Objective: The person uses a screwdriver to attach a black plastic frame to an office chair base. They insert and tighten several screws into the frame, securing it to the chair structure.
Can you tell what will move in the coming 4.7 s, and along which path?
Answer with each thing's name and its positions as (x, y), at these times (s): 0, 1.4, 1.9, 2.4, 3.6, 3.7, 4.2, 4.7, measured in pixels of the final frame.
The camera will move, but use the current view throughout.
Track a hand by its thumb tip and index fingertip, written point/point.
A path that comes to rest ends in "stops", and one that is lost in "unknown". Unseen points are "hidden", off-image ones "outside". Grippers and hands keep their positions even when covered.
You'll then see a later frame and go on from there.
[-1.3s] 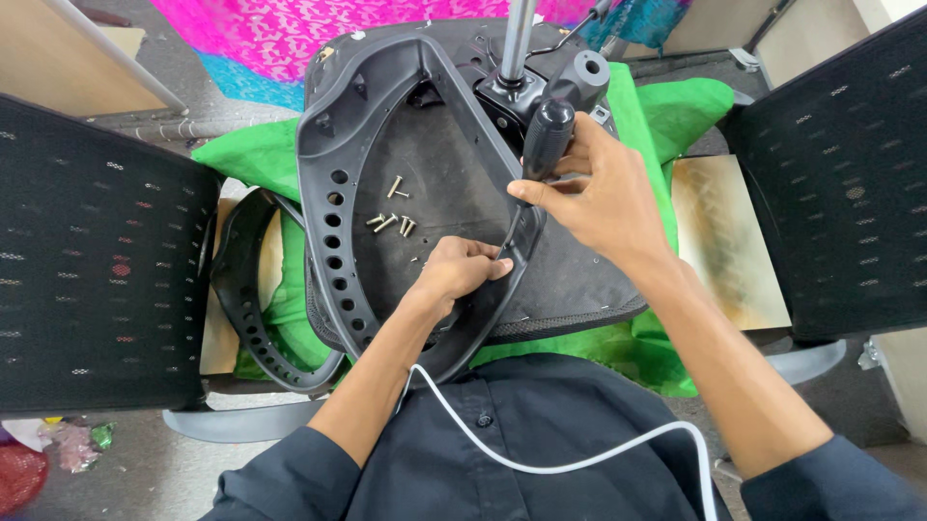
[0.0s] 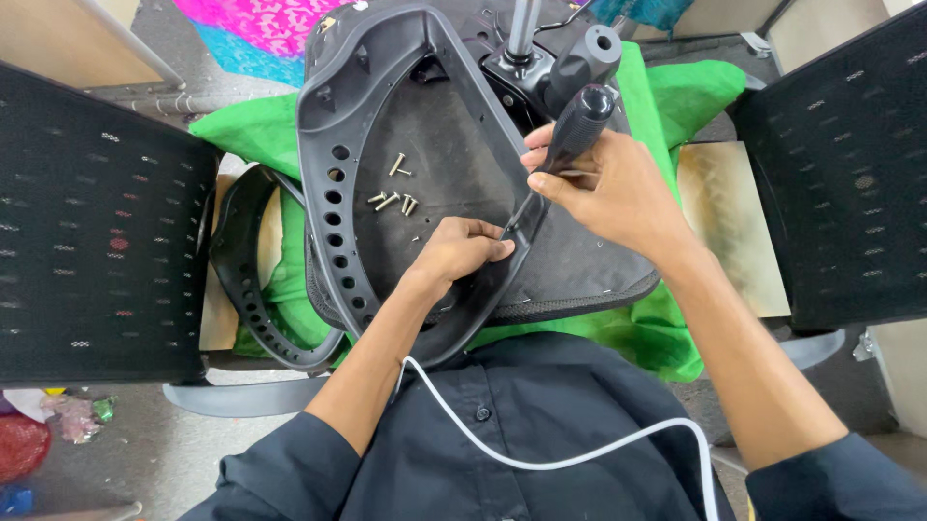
black-handled screwdriver: (562, 151) (558, 159) (554, 157) (546, 161) (548, 164) (550, 162) (549, 158) (533, 143)
right hand: (533, 183)/(535, 149) (505, 186)/(562, 187) (529, 202)/(522, 151) (494, 201)/(546, 187) (491, 195)/(556, 197) (489, 191)/(558, 195) (519, 197)/(506, 154) (499, 193)/(527, 166)

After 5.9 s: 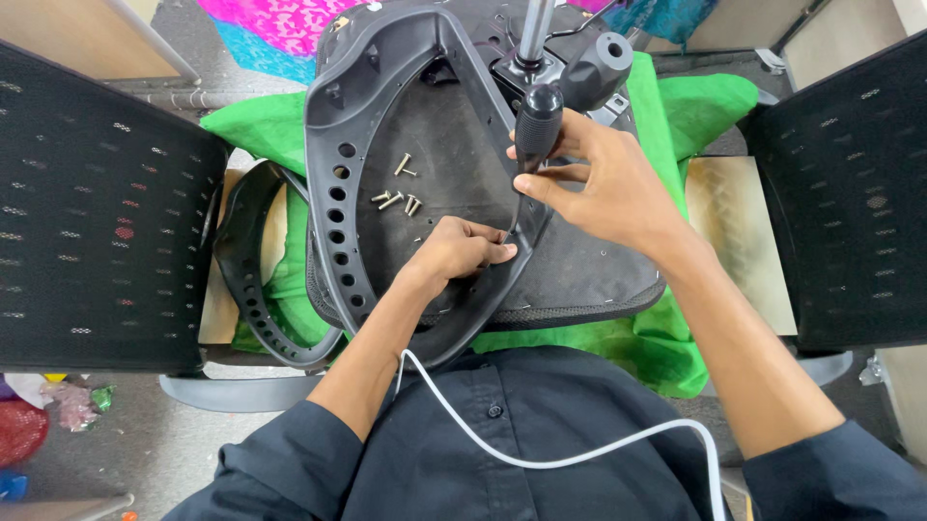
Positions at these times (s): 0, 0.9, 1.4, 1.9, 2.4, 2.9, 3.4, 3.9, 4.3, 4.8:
black-handled screwdriver: (532, 148) (530, 148) (543, 150) (547, 149) (544, 148) (542, 148) (562, 145) (531, 143) (548, 151) (552, 169)
right hand: (523, 183)/(522, 146) (508, 182)/(547, 155) (527, 191)/(523, 153) (515, 197)/(537, 157) (509, 190)/(530, 153) (519, 193)/(529, 163) (518, 182)/(544, 157) (513, 186)/(518, 158) (517, 188)/(536, 161) (521, 205)/(530, 186)

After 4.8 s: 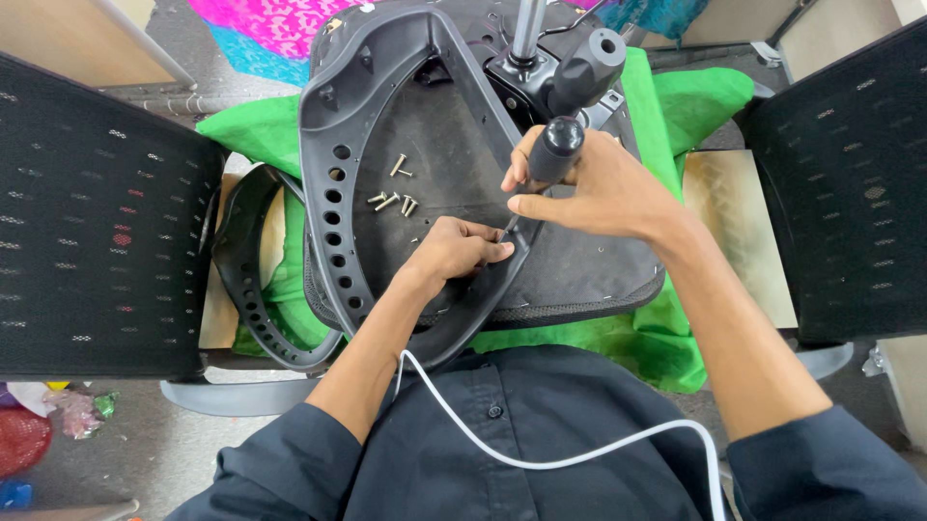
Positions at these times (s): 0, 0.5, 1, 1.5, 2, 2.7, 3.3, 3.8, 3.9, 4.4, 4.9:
black-handled screwdriver: (546, 165) (541, 145) (548, 148) (535, 161) (555, 153) (543, 191) (539, 161) (515, 173) (520, 159) (540, 156) (552, 166)
left hand: (511, 249)/(503, 237) (510, 250)/(503, 238) (508, 250)/(502, 235) (510, 248)/(504, 237) (509, 251)/(502, 236) (510, 250)/(506, 238) (509, 249)/(502, 235) (509, 248)/(502, 235) (508, 248)/(502, 235) (508, 246)/(501, 232) (484, 218)/(485, 205)
right hand: (515, 202)/(524, 182) (492, 129)/(526, 154) (512, 105)/(525, 133) (504, 142)/(541, 163) (537, 82)/(546, 131) (531, 156)/(541, 202) (567, 101)/(536, 152) (506, 113)/(503, 172) (525, 89)/(508, 149) (573, 85)/(534, 107) (582, 119)/(549, 140)

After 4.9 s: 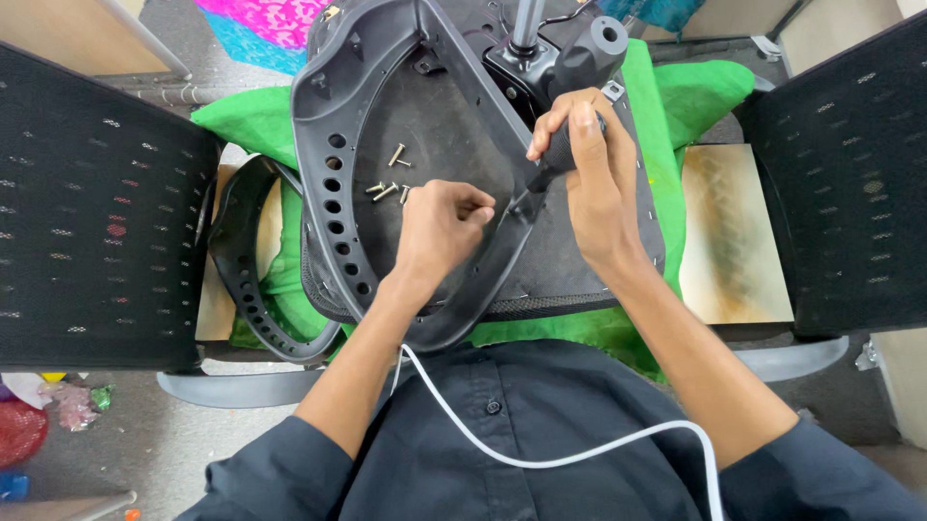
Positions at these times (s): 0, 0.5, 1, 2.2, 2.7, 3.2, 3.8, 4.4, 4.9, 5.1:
black-handled screwdriver: (556, 156) (571, 158) (572, 168) (571, 177) (571, 181) (568, 185) (572, 184) (578, 172) (585, 176) (592, 175)
black plastic armrest frame: (343, 126) (343, 126) (343, 126) (343, 126) (343, 126) (343, 126) (343, 126) (348, 121) (359, 118) (360, 117)
small metal screw: hidden hidden hidden (441, 214) (443, 218) (443, 218) (447, 213) (455, 195) (462, 193) (466, 188)
left hand: (485, 211)/(486, 199) (414, 233)/(417, 211) (412, 228)/(416, 221) (431, 213)/(436, 221) (434, 217)/(440, 222) (433, 217)/(439, 223) (423, 210)/(431, 202) (354, 194)/(289, 183) (384, 209)/(288, 139) (378, 194)/(296, 117)
right hand: (587, 108)/(552, 131) (546, 179)/(586, 124) (545, 180)/(584, 140) (606, 152)/(623, 137) (598, 160)/(617, 135) (603, 180)/(618, 125) (607, 179)/(630, 127) (618, 162)/(645, 116) (626, 167)/(655, 126) (632, 166)/(663, 125)

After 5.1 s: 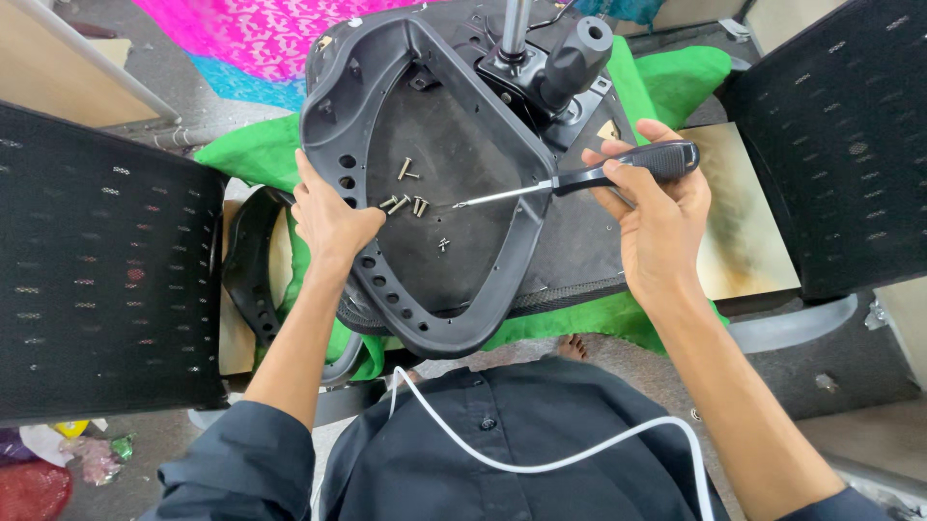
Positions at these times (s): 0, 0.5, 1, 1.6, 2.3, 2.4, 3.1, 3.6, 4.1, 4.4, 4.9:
black-handled screwdriver: (579, 179) (591, 167) (577, 162) (569, 165) (572, 161) (573, 160) (580, 156) (574, 149) (541, 169) (490, 163) (412, 160)
black plastic armrest frame: (349, 145) (339, 174) (345, 235) (356, 239) (357, 231) (358, 229) (360, 240) (425, 301) (455, 314) (450, 320) (440, 322)
small metal screw: (458, 205) (465, 192) (449, 196) (445, 198) (445, 193) (446, 193) (452, 187) (444, 193) (423, 223) (403, 221) (357, 240)
left hand: (374, 217)/(286, 152) (382, 249)/(274, 192) (426, 294)/(299, 271) (419, 275)/(314, 279) (346, 215)/(315, 210) (343, 209)/(341, 211) (334, 240)/(344, 229) (412, 324)/(413, 289) (448, 348)/(440, 298) (426, 310)/(435, 296) (407, 296)/(405, 334)
right hand: (617, 168)/(643, 124) (634, 152)/(665, 108) (622, 147)/(647, 99) (612, 149)/(637, 105) (612, 147)/(638, 102) (612, 146)/(638, 101) (625, 140)/(652, 93) (616, 128)/(643, 80) (564, 143)/(583, 105) (498, 140)/(518, 105) (400, 142)/(416, 112)

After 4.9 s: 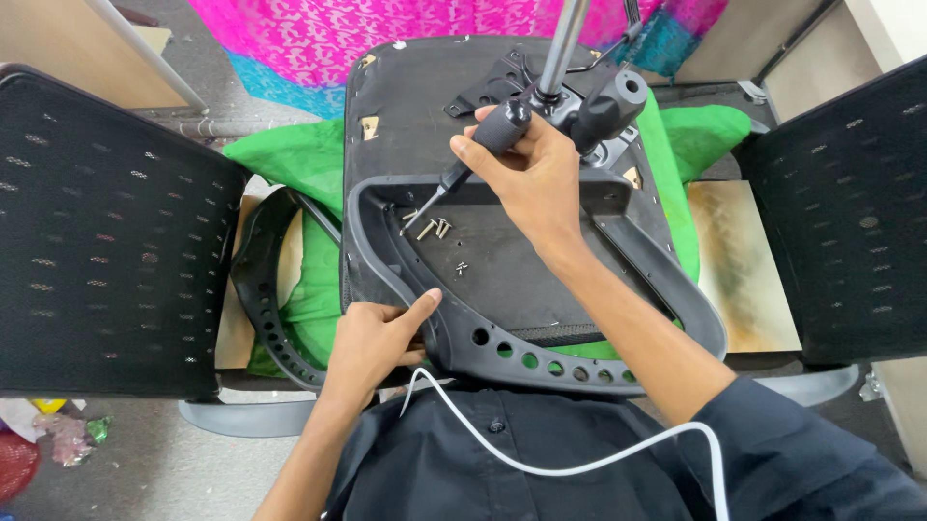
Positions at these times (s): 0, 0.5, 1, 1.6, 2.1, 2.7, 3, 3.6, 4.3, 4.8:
black-handled screwdriver: (466, 164) (400, 127) (379, 120) (374, 124) (365, 116) (349, 112) (351, 109) (354, 113) (350, 124) (348, 126)
small metal screw: (403, 232) (391, 209) (384, 207) (382, 207) (383, 207) stops
left hand: (437, 294)/(425, 333) (385, 242)/(344, 186) (382, 245)/(358, 189) (382, 246)/(356, 190) (370, 183)/(344, 146) (366, 136)/(346, 124) (363, 138)/(352, 113) (360, 154)/(338, 113) (364, 157)/(351, 135) (359, 163)/(360, 130)
right hand: (460, 144)/(476, 119) (371, 118)/(387, 80) (351, 122)/(366, 79) (342, 125)/(361, 85) (334, 122)/(358, 87) (335, 135)/(353, 94) (356, 137)/(357, 93) (343, 142)/(371, 114) (349, 161)/(362, 126) (350, 155)/(355, 124)

